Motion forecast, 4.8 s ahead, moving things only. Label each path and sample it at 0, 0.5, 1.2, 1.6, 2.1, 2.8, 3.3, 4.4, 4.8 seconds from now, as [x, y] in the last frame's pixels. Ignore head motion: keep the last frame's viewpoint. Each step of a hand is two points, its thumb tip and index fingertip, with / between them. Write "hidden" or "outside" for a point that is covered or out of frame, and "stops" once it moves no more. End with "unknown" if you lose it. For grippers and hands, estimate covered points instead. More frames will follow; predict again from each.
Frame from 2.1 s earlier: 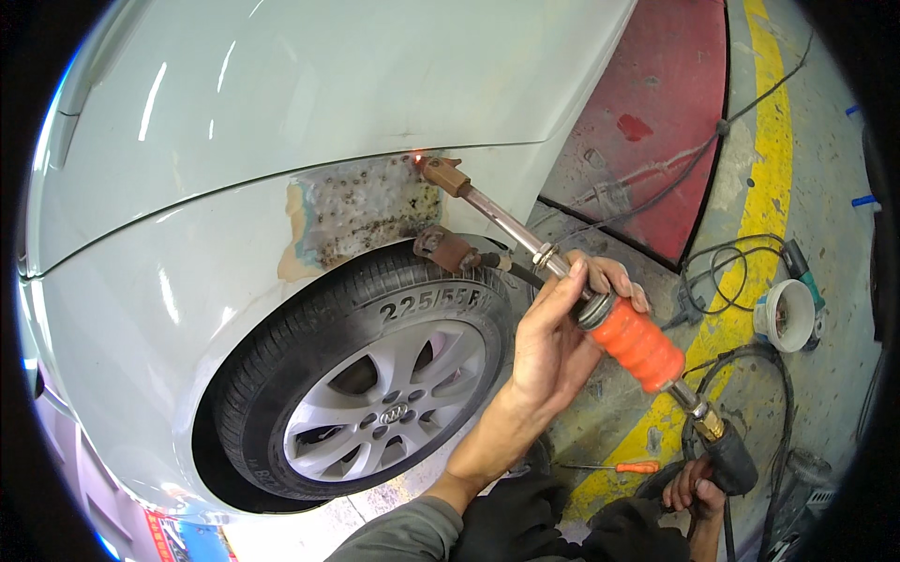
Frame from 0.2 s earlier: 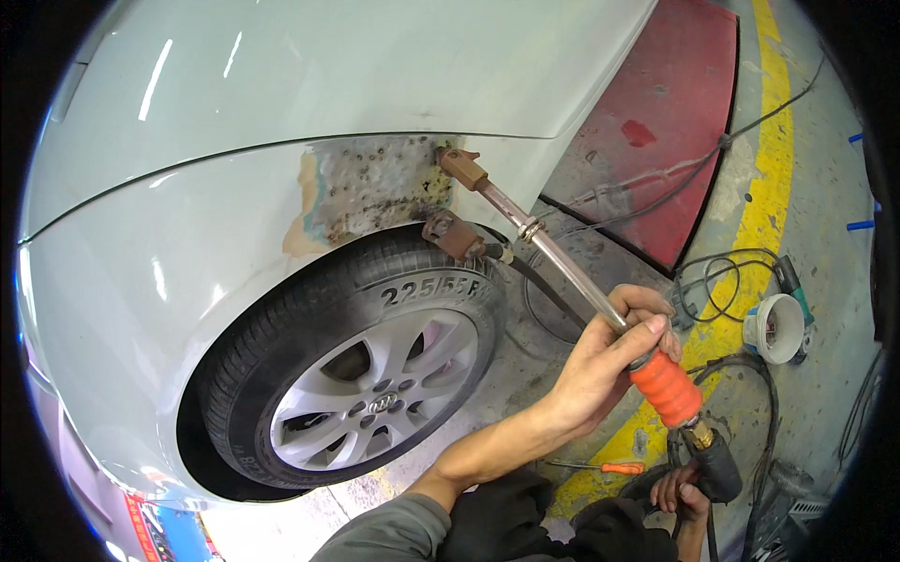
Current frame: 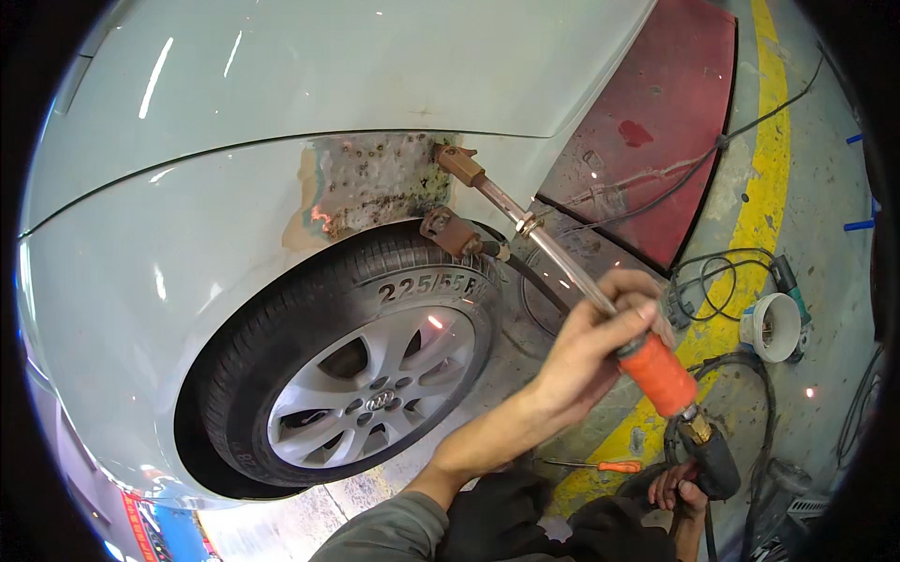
slide hammer dent puller with orange grip: [607, 309] [613, 314] [636, 324] [622, 316] [621, 296] [615, 300] [616, 302] [630, 334] [627, 299]
left hand: [652, 302]/[658, 285] [654, 311]/[663, 305] [654, 335]/[680, 319] [660, 327]/[694, 335] [640, 302]/[676, 314] [636, 308]/[670, 318] [637, 304]/[671, 313] [672, 331]/[693, 357] [657, 293]/[688, 325]

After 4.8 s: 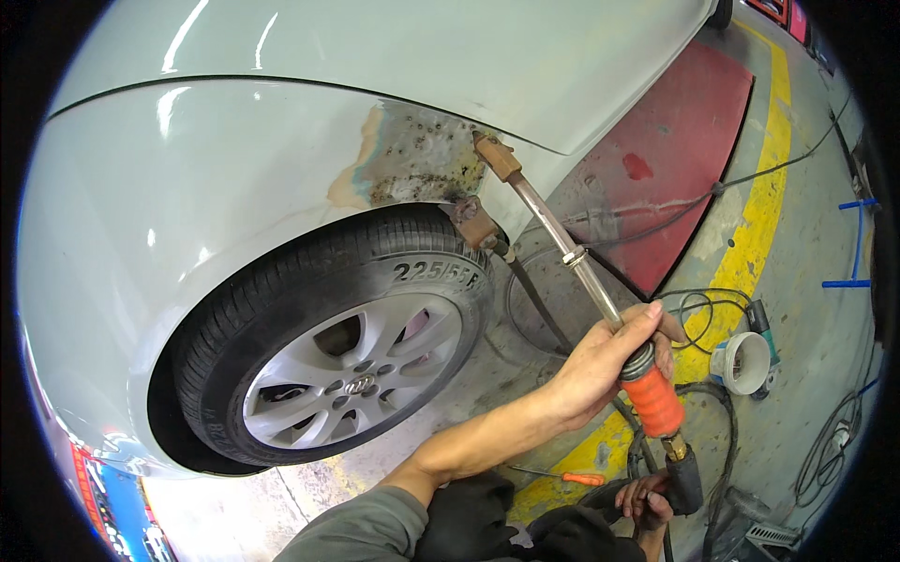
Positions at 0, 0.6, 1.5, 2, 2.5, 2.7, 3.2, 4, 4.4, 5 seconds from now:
slide hammer dent puller with orange grip: [609, 312] [598, 310] [599, 316] [600, 317] [599, 312] [603, 312] [602, 312] [618, 336] [611, 312] [601, 314]
left hand: [649, 304]/[672, 336] [640, 297]/[662, 328] [652, 321]/[645, 321] [654, 319]/[661, 335] [646, 306]/[653, 321] [648, 304]/[655, 319] [646, 298]/[652, 307] [665, 336]/[674, 350] [654, 303]/[667, 324] [640, 301]/[653, 323]

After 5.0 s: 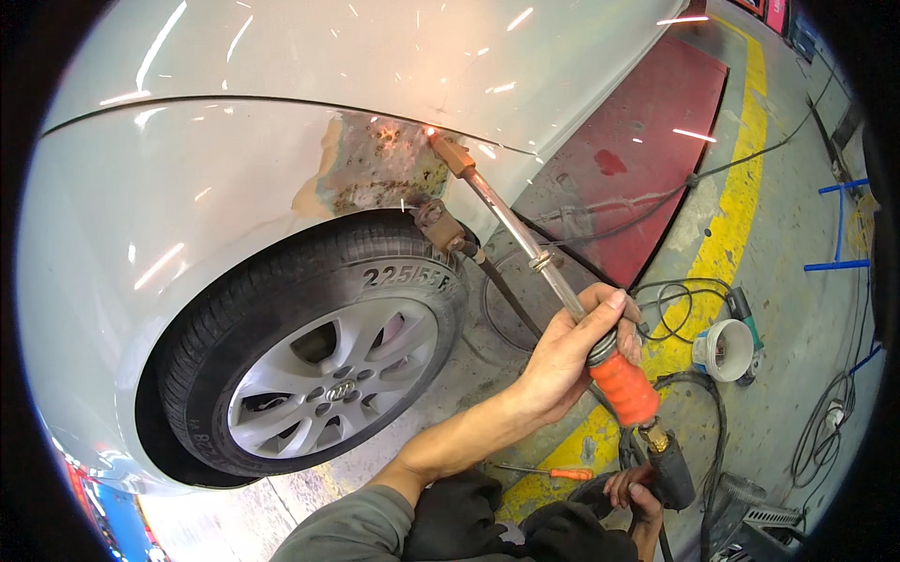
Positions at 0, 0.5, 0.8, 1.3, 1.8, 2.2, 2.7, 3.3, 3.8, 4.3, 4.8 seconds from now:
slide hammer dent puller with orange grip: [577, 309] [576, 312] [594, 343] [573, 317] [569, 308] [567, 307] [567, 308] [602, 344] [573, 313] [560, 306] [560, 306]
left hand: [612, 294]/[626, 316] [533, 213]/[563, 221] [642, 336]/[642, 343] [612, 297]/[640, 330] [606, 288]/[631, 320] [604, 288]/[629, 318] [598, 286]/[622, 305] [652, 366]/[654, 352] [630, 333]/[633, 330] [619, 337]/[624, 330] [617, 336]/[623, 327]
right hand: [635, 482]/[628, 496] [634, 484]/[624, 480] [643, 491]/[632, 499] [639, 487]/[628, 496] [634, 482]/[624, 491] [632, 486]/[628, 491] [633, 484]/[622, 487] [653, 497]/[644, 493] [631, 482]/[629, 475] stops

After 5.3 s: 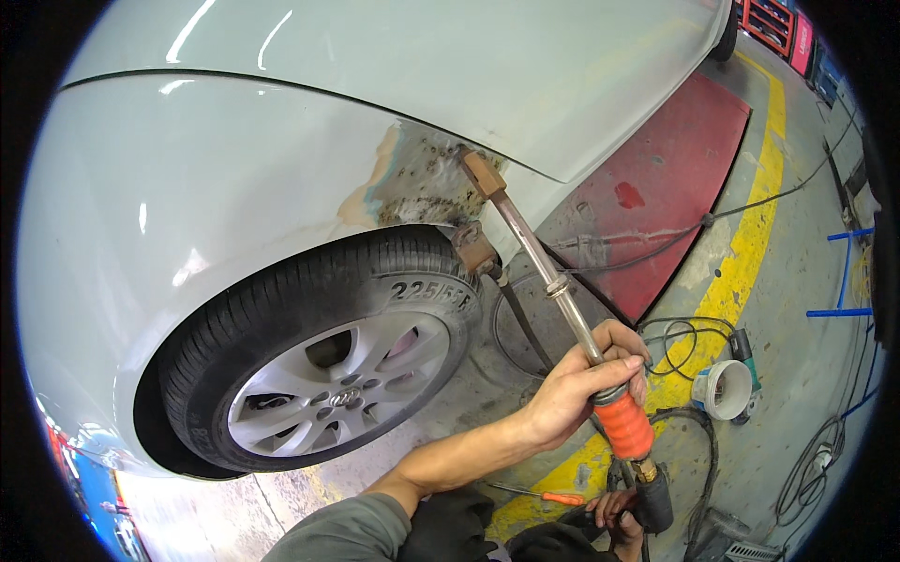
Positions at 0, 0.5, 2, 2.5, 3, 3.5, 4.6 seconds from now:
slide hammer dent puller with orange grip: [582, 330] [578, 335] [583, 341] [579, 341] [585, 342] [578, 353] [573, 343]
left hand: [637, 358]/[642, 354] [633, 359]/[638, 355] [630, 337]/[638, 357] [630, 341]/[636, 360] [631, 343]/[638, 363] [647, 391]/[636, 366] [625, 334]/[633, 360]

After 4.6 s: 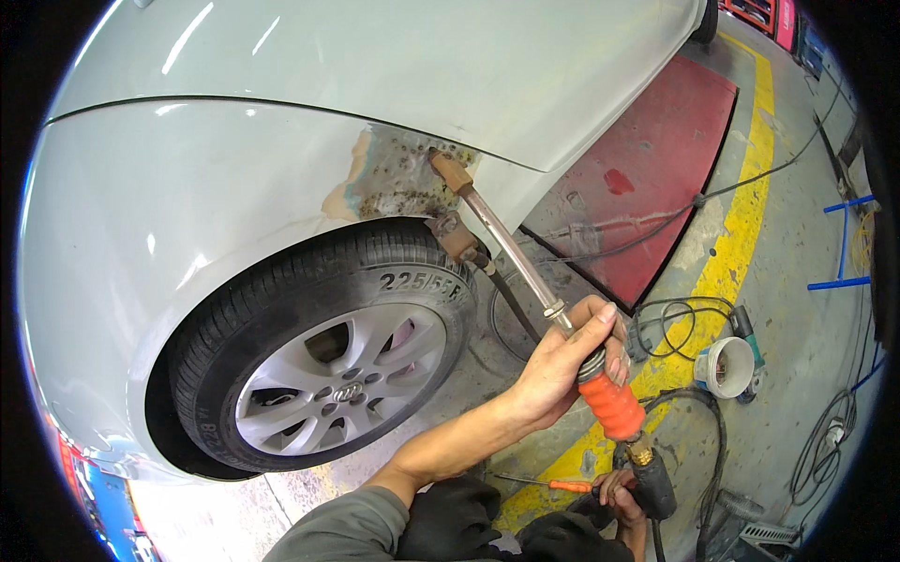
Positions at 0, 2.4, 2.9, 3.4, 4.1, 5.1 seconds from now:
slide hammer dent puller with orange grip: [564, 325] [572, 332] [571, 322] [559, 328] [555, 343] [557, 328]
left hand: [607, 307]/[618, 333] [608, 322]/[618, 342] [607, 313]/[616, 332] [603, 311]/[615, 330] [612, 348]/[610, 333] [604, 313]/[619, 331]

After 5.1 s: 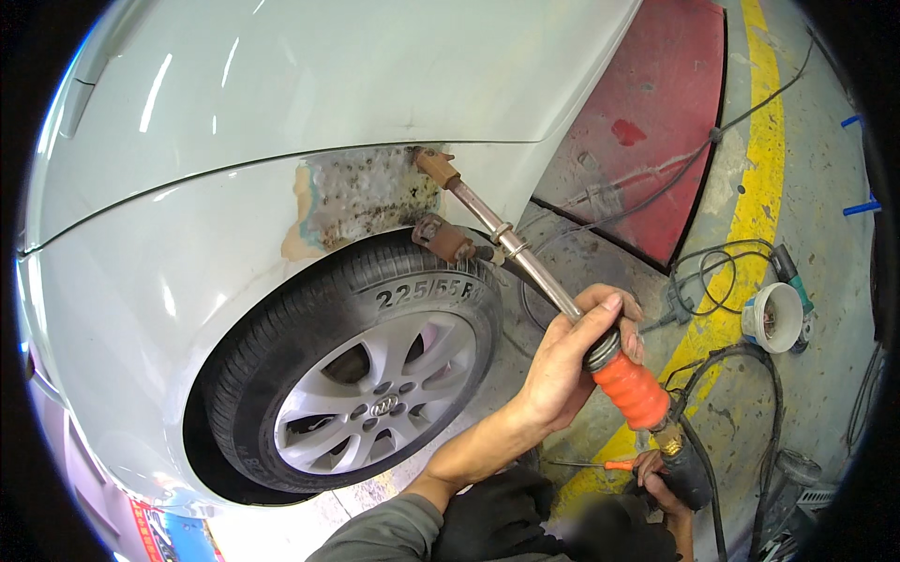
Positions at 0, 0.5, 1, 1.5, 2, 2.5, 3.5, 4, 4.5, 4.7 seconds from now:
slide hammer dent puller with orange grip: [574, 313] [569, 316] [565, 316] [568, 316] [569, 315] [574, 321] [571, 331] [572, 341] stops
left hand: [612, 297]/[634, 313] [607, 305]/[628, 323] [607, 303]/[627, 323] [609, 305]/[629, 326] [611, 307]/[628, 317] [595, 281]/[591, 277] [615, 301]/[630, 346] stops
right hand: [644, 478]/[653, 475] [668, 454]/[663, 453] [651, 470]/[637, 465] [653, 466]/[641, 461] [650, 470]/[642, 464] [647, 476]/[647, 455] [651, 487]/[643, 483] [663, 474]/[647, 465] [665, 485]/[655, 462] [668, 483]/[659, 460]

